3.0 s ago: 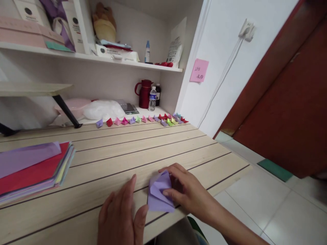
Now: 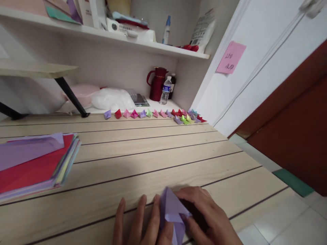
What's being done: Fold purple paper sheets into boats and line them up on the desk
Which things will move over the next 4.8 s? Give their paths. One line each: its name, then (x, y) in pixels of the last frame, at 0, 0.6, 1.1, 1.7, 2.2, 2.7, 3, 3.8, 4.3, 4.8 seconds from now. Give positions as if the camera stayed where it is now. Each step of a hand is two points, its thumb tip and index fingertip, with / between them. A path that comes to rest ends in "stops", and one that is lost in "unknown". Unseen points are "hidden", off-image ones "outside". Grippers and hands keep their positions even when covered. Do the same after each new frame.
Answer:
purple folded paper sheet: (173, 213) (182, 204) (157, 192) (154, 192) (151, 225) (147, 233) outside outside outside outside
right hand: (186, 213)/(177, 196) (181, 189)/(185, 162) (171, 182)/(173, 152) (168, 203)/(171, 203) (175, 235)/(168, 233) (179, 211)/(167, 204) (182, 212)/(168, 197) outside (159, 220)/(140, 213) (157, 225)/(132, 239)

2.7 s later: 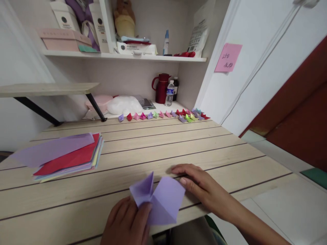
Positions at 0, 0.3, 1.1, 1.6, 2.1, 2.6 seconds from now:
purple folded paper sheet: (158, 199) (155, 209) (142, 209) (147, 212) (145, 214) (162, 194)
left hand: (139, 220)/(148, 207) (130, 227)/(147, 205) (118, 217)/(131, 194) (124, 217)/(141, 204) (127, 224)/(135, 207) (154, 237)/(153, 205)
right hand: (180, 180)/(171, 177) (183, 183)/(172, 173) outside/(147, 211) (166, 187)/(152, 182) (165, 194)/(148, 200) (178, 194)/(173, 197)

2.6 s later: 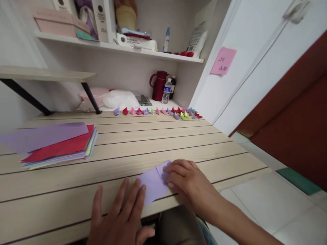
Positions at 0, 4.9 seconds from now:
left hand: (145, 220)/(145, 192) (165, 216)/(152, 186)
right hand: (169, 182)/(165, 185) (184, 242)/(170, 186)

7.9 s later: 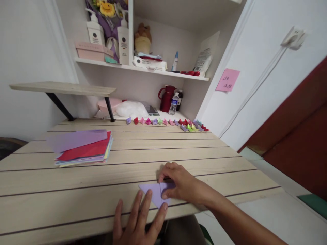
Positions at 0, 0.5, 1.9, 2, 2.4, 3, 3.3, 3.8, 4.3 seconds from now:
purple folded paper sheet: (157, 192) (163, 176) (163, 162) (164, 162) (168, 165) (169, 171) (169, 179) (171, 176) (174, 176)
right hand: (164, 200)/(161, 185) (163, 177)/(171, 174) (177, 172)/(171, 154) (174, 174)/(169, 155) (180, 165)/(171, 156) (170, 173)/(172, 163) (172, 172)/(173, 169) (174, 178)/(172, 170) (172, 173)/(169, 170)

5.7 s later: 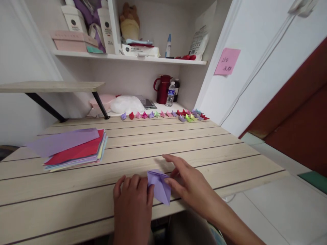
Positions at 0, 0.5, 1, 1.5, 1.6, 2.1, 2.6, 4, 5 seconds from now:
purple folded paper sheet: (160, 186) (171, 187) (172, 190) (173, 190) (172, 189) (173, 183) (173, 182) (172, 185) (170, 185)
left hand: (149, 185)/(149, 186) (154, 188)/(165, 177) (152, 190)/(166, 178) (149, 191)/(168, 174) (149, 192)/(168, 174) (155, 192)/(154, 176) (164, 204)/(169, 191) (160, 210)/(172, 196) (160, 211)/(171, 197)
right hand: (168, 180)/(161, 158) (181, 182)/(170, 177) (180, 183)/(172, 184) (183, 184)/(173, 181) (184, 184)/(171, 176) (182, 177)/(181, 180) (182, 177)/(181, 180) (183, 186)/(173, 184) (181, 200)/(172, 190)

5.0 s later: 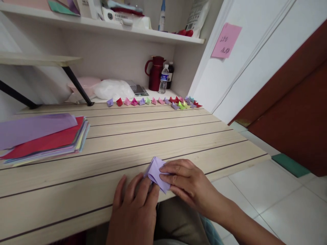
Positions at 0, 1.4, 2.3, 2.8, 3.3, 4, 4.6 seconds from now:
purple folded paper sheet: (157, 174) (155, 170) (155, 172) (157, 171) (158, 170) (157, 168) (152, 183)
left hand: (146, 200)/(158, 185) (175, 206)/(166, 177) (165, 195)/(165, 176) (164, 196)/(166, 177) (164, 196)/(166, 178) (160, 199)/(161, 186) (144, 168)/(142, 170)
right hand: (168, 188)/(159, 180) (165, 165)/(152, 162) (158, 165)/(152, 160) (159, 167)/(155, 157) (153, 163)/(156, 159) (154, 151)/(161, 160) (153, 156)/(155, 169)

